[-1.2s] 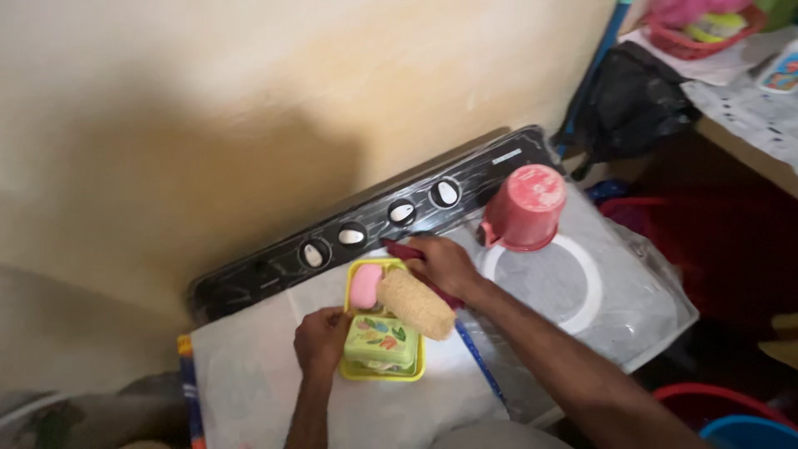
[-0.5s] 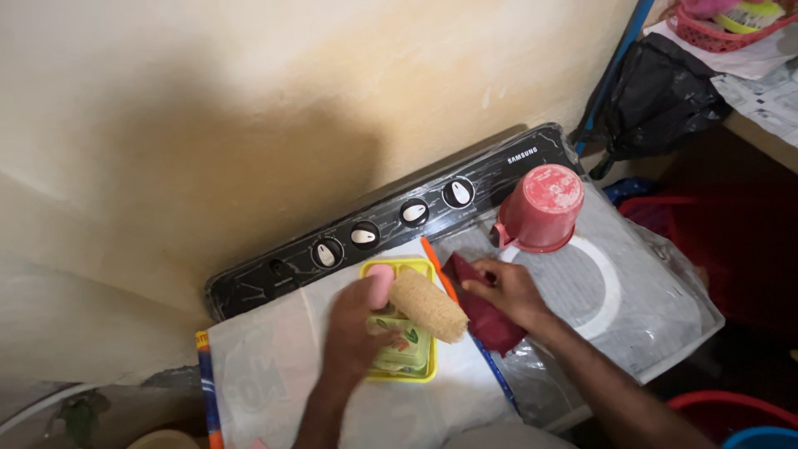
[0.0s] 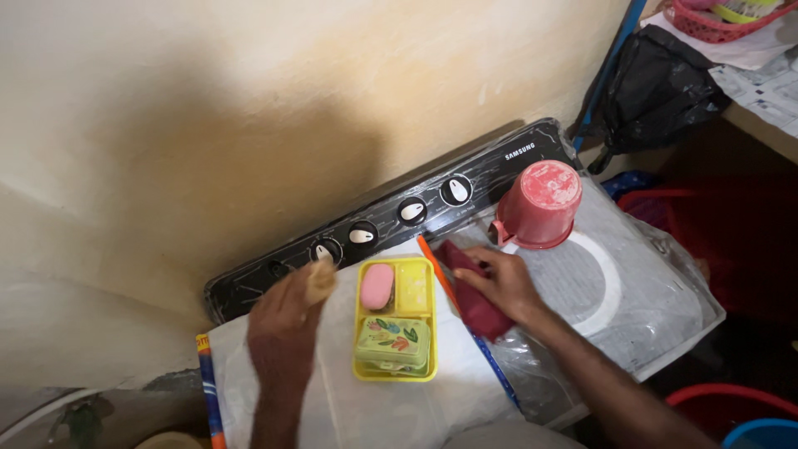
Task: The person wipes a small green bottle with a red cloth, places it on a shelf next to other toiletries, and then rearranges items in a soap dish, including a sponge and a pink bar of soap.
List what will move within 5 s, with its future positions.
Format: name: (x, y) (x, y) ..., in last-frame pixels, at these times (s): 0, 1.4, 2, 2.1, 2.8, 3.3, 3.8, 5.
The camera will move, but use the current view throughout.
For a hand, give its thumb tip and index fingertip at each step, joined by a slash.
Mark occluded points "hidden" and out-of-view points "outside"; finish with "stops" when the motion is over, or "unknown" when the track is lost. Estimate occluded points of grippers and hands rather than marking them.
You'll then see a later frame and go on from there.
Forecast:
dark red cloth: (474, 294) (487, 321) (428, 333) (428, 330) (409, 322) (408, 343) (414, 337) (451, 319)
tan loofah sponge: (319, 282) (296, 329) stops
green floral soap box: (393, 344) (409, 336) (405, 347) (407, 344) (408, 338) (406, 334) (405, 336) (407, 329)
left hand: (325, 295)/(313, 270) (368, 331)/(350, 319) (398, 359)/(373, 339) (399, 360)/(371, 338) (391, 359)/(375, 338) (404, 365)/(370, 328) stops
right hand: (458, 273)/(460, 256) (464, 305)/(458, 286) (423, 345)/(408, 322) (420, 342)/(410, 324) (410, 339)/(399, 319) (406, 373)/(389, 352) (414, 361)/(397, 342) (432, 309)/(431, 285)

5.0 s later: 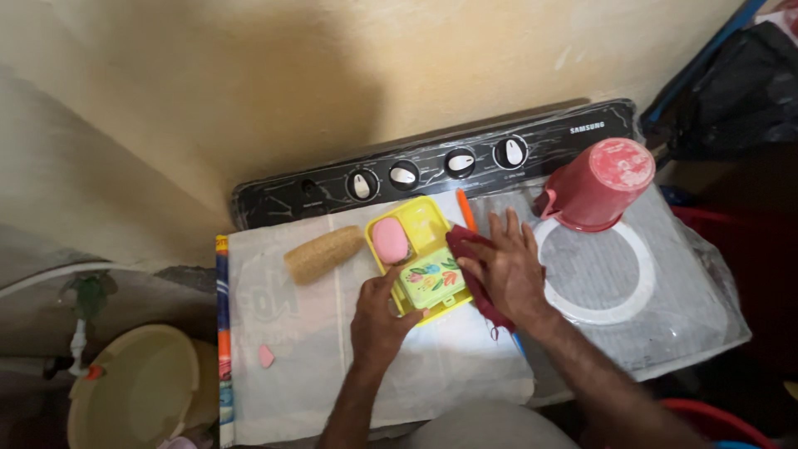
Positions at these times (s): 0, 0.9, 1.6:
dark red cloth: (479, 277) (497, 302) (481, 242)
yellow soap tray with pink soap: (419, 261) (419, 257) (424, 283)
green floral soap box: (431, 278) (434, 273) (449, 284)
left hand: (423, 315)/(396, 268) (426, 310)/(395, 267) (385, 293)/(387, 287)
right hand: (461, 263)/(465, 239) (478, 278)/(484, 272) (468, 242)/(468, 230)

